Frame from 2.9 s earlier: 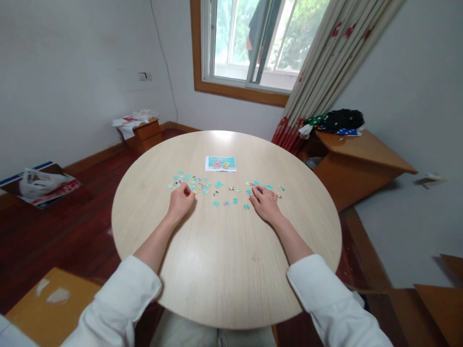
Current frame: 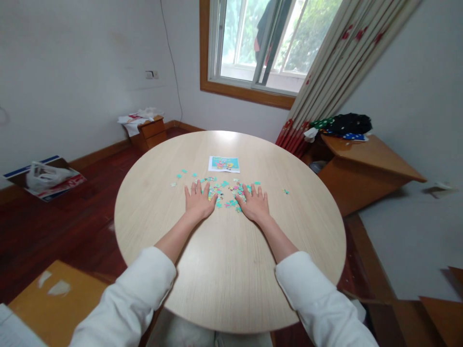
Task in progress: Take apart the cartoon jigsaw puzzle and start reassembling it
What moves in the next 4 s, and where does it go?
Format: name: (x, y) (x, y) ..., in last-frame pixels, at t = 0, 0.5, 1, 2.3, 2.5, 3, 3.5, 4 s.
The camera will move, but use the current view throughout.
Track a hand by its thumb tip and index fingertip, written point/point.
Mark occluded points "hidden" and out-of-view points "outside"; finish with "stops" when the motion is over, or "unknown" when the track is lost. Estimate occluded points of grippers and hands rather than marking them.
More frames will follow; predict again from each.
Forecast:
left hand: (216, 194)/(208, 184) (192, 181)/(181, 175) (213, 190)/(206, 179) unknown
right hand: (237, 196)/(244, 185) (267, 188)/(276, 184) (238, 196)/(236, 188) (249, 195)/(244, 195) (249, 194)/(245, 194) (273, 187)/(270, 187) (253, 187)/(259, 178) (234, 193)/(241, 182)

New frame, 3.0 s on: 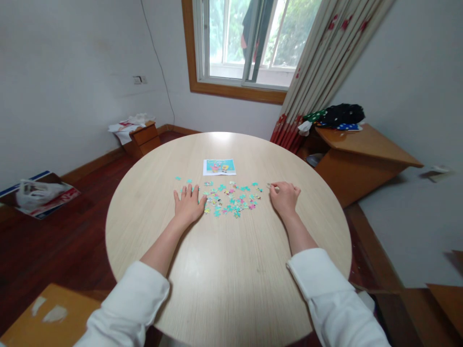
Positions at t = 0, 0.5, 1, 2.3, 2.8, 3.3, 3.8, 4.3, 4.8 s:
left hand: (205, 196)/(196, 187) (196, 184)/(187, 176) (214, 193)/(203, 183) unknown
right hand: (271, 187)/(269, 187) (250, 189)/(256, 178) (231, 197)/(238, 184) (221, 216)/(224, 211) (223, 212)/(225, 212) (255, 199)/(253, 202) (245, 199)/(246, 201) (229, 217)/(226, 213) (235, 201)/(235, 203)

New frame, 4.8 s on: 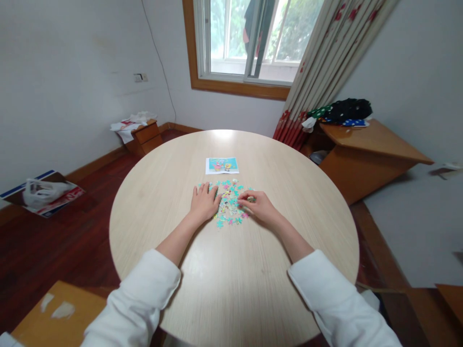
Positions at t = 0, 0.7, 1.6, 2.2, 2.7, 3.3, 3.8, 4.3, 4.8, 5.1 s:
cartoon jigsaw puzzle pieces: (229, 202) (229, 202) (228, 203) (227, 215) (230, 217) (230, 217) (227, 216) (224, 216) (226, 216) (227, 216)
left hand: (220, 195)/(217, 188) (217, 192)/(216, 190) (224, 200)/(222, 189) (225, 213)/(223, 199) (231, 195)/(225, 184) (225, 194)/(223, 197) (213, 187)/(216, 189) (202, 190)/(206, 188) (217, 204)/(215, 194) (225, 213)/(221, 197)
right hand: (239, 201)/(238, 202) (258, 188)/(258, 188) (227, 201)/(232, 186) (229, 210)/(233, 195) (233, 193)/(236, 181) (236, 191)/(232, 187) (233, 193)/(227, 189) (239, 197)/(235, 189) (234, 209)/(237, 193) (230, 211)/(231, 195)

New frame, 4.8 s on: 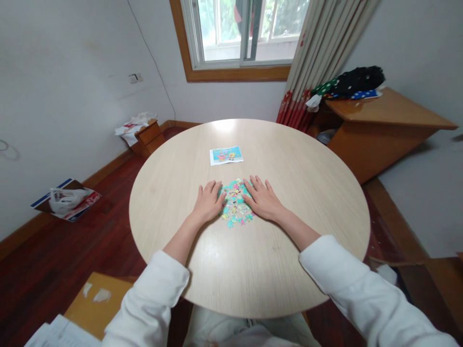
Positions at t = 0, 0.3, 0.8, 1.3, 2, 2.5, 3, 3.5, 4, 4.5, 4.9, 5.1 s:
cartoon jigsaw puzzle pieces: (234, 202) (236, 203) (235, 202) (236, 201) (236, 201) (232, 197) (232, 195) (233, 193) (233, 193) (232, 193) (230, 191) (228, 191)
left hand: (225, 193)/(222, 183) (234, 200)/(228, 186) unknown
right hand: (242, 195)/(243, 181) (238, 198)/(238, 183) (240, 196)/(240, 181) (238, 193)/(243, 178) (237, 194)/(241, 180) (229, 197)/(231, 182) (239, 191)/(240, 178) (237, 191)/(236, 179) (240, 187)/(242, 175) (236, 190)/(238, 177) (231, 196)/(232, 181) (232, 194)/(227, 187)

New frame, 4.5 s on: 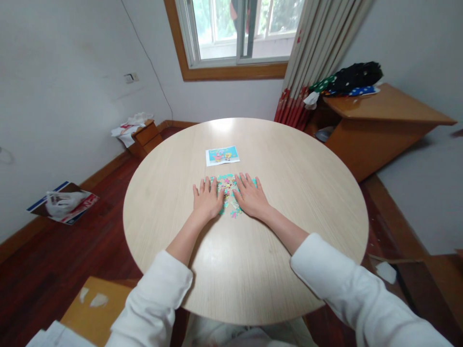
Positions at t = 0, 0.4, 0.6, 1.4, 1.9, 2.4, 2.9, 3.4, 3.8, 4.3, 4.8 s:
left hand: (223, 190)/(215, 179) (222, 191)/(215, 180) (210, 181)/(210, 172) (206, 186)/(209, 183) (202, 186)/(206, 185) (217, 194)/(218, 191) (225, 196)/(227, 198) (194, 187)/(194, 192) (198, 188)/(196, 193) (196, 185)/(193, 194) (194, 185)/(197, 191)
right hand: (232, 192)/(234, 177) (227, 197)/(228, 182) (228, 196)/(223, 188) (242, 181)/(239, 184) (264, 177)/(262, 180) (264, 178)/(262, 183) (263, 179)/(262, 183) (261, 179)/(258, 182) (260, 179)/(258, 182) (260, 178)/(258, 181) (234, 198)/(233, 181)

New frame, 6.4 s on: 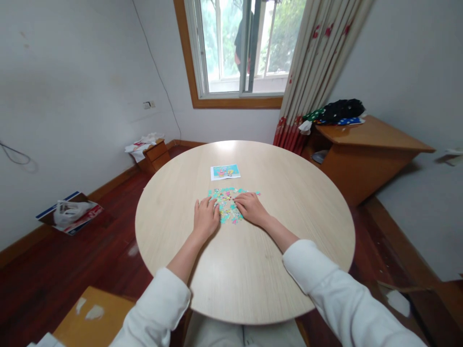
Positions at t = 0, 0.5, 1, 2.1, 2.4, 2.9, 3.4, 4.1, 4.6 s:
left hand: (217, 206)/(218, 200) (205, 210)/(204, 203) (198, 215)/(198, 210) (202, 228)/(206, 222) (204, 231)/(206, 219) (204, 232)/(209, 223) (196, 232)/(205, 229) (202, 230)/(204, 227) (201, 229)/(200, 230)
right hand: (236, 203)/(232, 203) (261, 199)/(259, 200) (263, 202)/(258, 200) (262, 214)/(259, 201) (263, 217)/(259, 202) stops

